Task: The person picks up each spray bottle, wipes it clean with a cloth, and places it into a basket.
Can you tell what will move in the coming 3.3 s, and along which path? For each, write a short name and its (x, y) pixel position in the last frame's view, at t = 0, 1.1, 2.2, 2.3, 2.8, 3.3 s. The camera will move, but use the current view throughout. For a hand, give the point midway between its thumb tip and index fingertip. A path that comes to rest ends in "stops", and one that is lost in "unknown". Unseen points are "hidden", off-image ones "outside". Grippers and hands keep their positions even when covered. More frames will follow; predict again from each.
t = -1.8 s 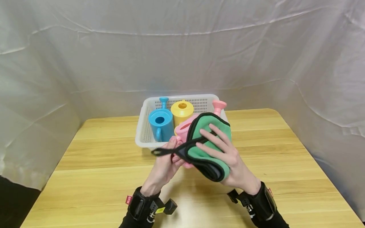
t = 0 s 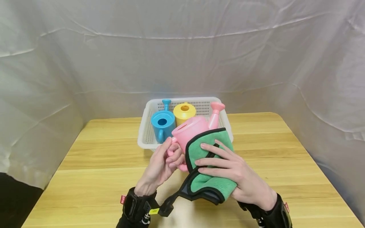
green cloth with black trim: (210, 165) (217, 164) (210, 166) (208, 166) (206, 173) (210, 170)
left hand: (173, 146) (179, 153) (178, 154) (179, 154) (171, 150) (161, 146)
right hand: (205, 175) (215, 177) (205, 178) (202, 177) (200, 184) (207, 185)

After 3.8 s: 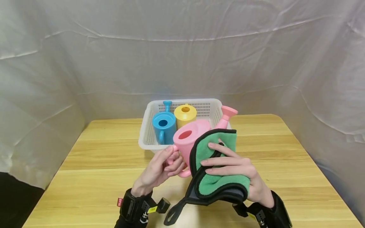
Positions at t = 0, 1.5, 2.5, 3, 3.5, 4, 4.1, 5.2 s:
pink watering can: hidden (188, 133) (195, 143) (190, 135) (190, 132) (188, 133) (189, 132) (191, 130)
green cloth with black trim: hidden (213, 169) (228, 162) (219, 169) (211, 170) (216, 166) (212, 168) (209, 166)

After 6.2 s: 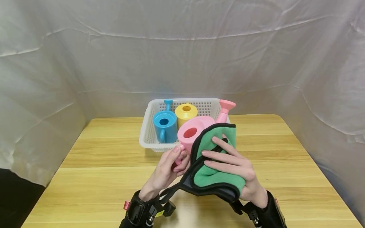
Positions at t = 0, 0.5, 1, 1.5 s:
green cloth with black trim: (216, 161) (207, 165) (220, 158) (210, 160)
right hand: (212, 173) (206, 180) (218, 166) (209, 163)

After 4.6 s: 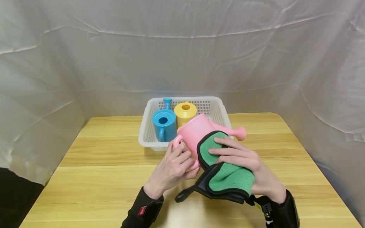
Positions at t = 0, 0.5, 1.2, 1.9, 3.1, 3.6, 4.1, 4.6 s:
pink watering can: (198, 134) (199, 133) (197, 143) (202, 138) (201, 139) (200, 137) stops
green cloth with black trim: (224, 168) (220, 168) (223, 159) (228, 173) (227, 174) (220, 175) (223, 175) (222, 169)
left hand: (195, 164) (196, 164) (207, 172) (198, 169) (196, 169) (199, 173) (195, 168) (199, 171)
right hand: (218, 173) (215, 174) (217, 163) (220, 181) (222, 182) (213, 187) (217, 185) (215, 177)

